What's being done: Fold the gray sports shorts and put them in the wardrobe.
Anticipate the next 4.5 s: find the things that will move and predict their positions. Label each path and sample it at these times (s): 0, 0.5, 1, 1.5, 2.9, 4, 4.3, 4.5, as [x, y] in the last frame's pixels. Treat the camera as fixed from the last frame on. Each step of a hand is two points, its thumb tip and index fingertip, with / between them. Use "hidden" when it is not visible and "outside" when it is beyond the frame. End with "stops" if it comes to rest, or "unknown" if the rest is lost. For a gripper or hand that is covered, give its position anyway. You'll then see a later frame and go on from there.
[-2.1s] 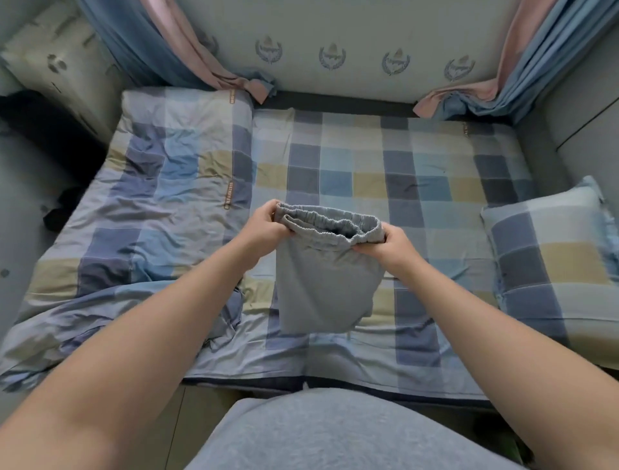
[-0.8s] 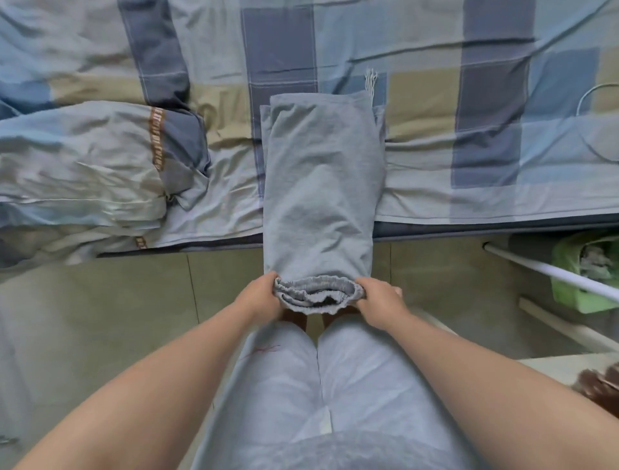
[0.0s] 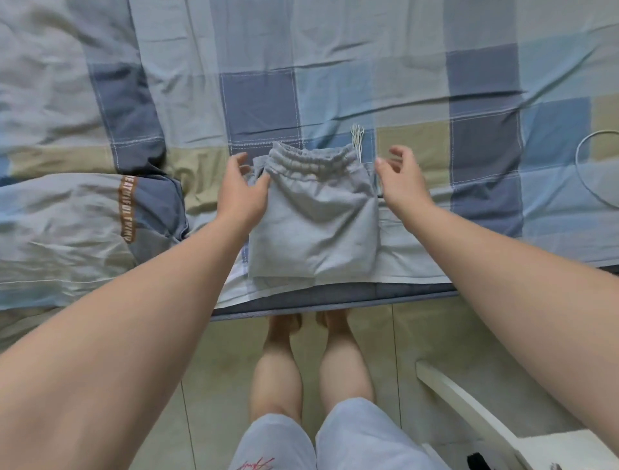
gray sports shorts: [313, 213] [314, 209] [290, 274] outside hidden outside outside outside
left hand: [268, 172]/[247, 156] [276, 202]/[251, 206] [249, 240]/[231, 238] [245, 381]/[231, 347] unknown
right hand: [377, 157]/[388, 149] [345, 213]/[369, 210] [332, 262]/[337, 266] outside unknown

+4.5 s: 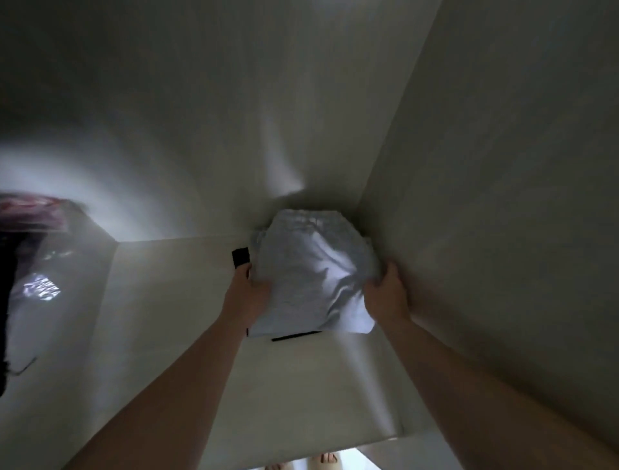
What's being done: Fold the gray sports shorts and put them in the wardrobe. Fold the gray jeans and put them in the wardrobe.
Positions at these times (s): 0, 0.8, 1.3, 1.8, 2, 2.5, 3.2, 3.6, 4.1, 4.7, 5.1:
left hand: [273, 276]/[258, 270] [301, 274]/[297, 250] [293, 361]/[283, 328] outside/[264, 436] outside outside unknown
right hand: [364, 282]/[374, 269] [317, 274]/[326, 247] [320, 346]/[330, 320] [333, 462]/[342, 414] outside/[338, 436] outside unknown

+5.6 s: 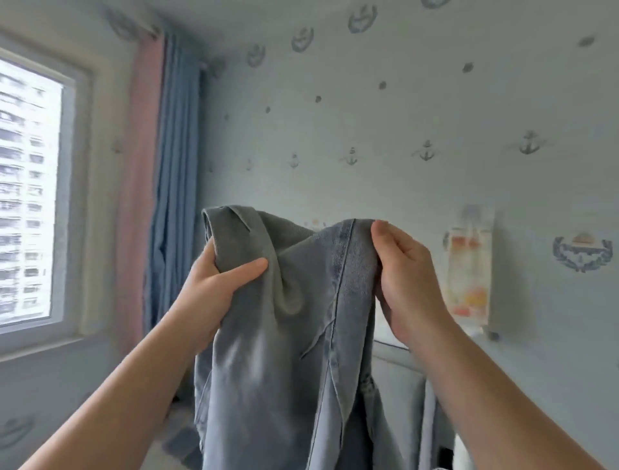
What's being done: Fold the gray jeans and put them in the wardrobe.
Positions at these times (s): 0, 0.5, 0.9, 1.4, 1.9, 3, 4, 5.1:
gray jeans: [285, 344] [114, 464] outside outside outside outside outside outside
left hand: [272, 266]/[258, 239] [76, 367]/[76, 346] outside outside outside outside outside outside
right hand: [372, 222]/[357, 247] [153, 338]/[144, 350] outside outside outside outside outside outside

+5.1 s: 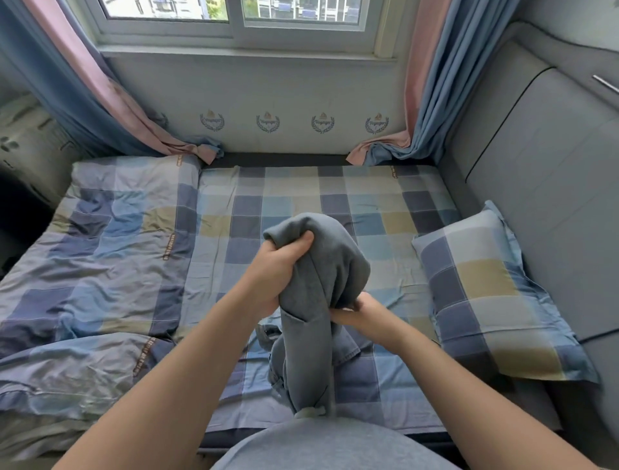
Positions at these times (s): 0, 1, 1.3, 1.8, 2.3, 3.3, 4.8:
gray jeans: [314, 305] [335, 308] [322, 299] [306, 292] [329, 312] [289, 298] [318, 323]
left hand: [310, 235]/[314, 232] [338, 314]/[327, 299] [301, 279]/[307, 279] [288, 249]/[299, 257] [325, 314]/[315, 278] [279, 252]/[286, 256] [235, 293]/[244, 281]
right hand: [321, 310]/[317, 296] [353, 222]/[336, 219] [341, 234]/[329, 231] [341, 304]/[337, 295] [351, 254]/[341, 248] [305, 314]/[312, 293] [388, 268]/[376, 265]

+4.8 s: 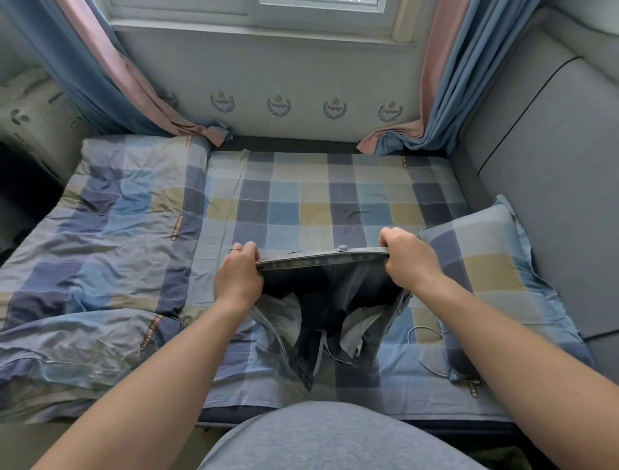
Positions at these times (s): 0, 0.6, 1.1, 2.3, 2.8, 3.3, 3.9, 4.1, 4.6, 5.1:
gray jeans: [327, 305] [313, 317] [307, 309] outside outside outside outside outside outside hidden
left hand: [245, 272]/[254, 261] [193, 316]/[200, 314] [201, 290]/[213, 287] outside outside unknown
right hand: [400, 255]/[388, 251] [441, 277]/[430, 268] [417, 264]/[410, 269] outside outside unknown

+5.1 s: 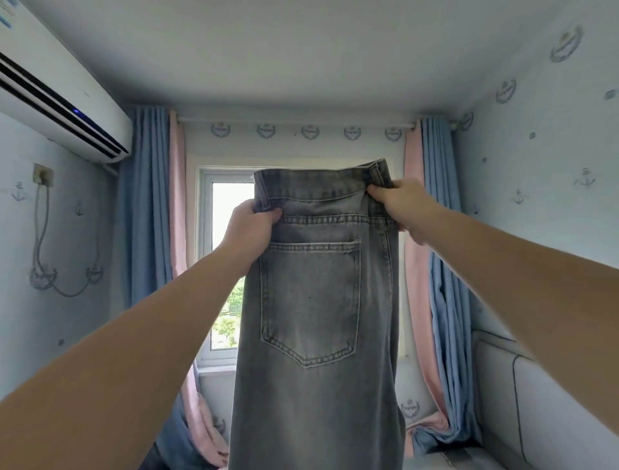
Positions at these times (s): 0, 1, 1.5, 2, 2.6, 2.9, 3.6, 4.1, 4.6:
gray jeans: [317, 334] outside outside outside outside outside outside outside outside
left hand: [277, 209]/[286, 206] [235, 344]/[238, 340] outside outside outside outside outside outside outside
right hand: [367, 187]/[365, 194] [324, 304]/[324, 309] [284, 447]/[286, 455] outside outside outside outside outside outside

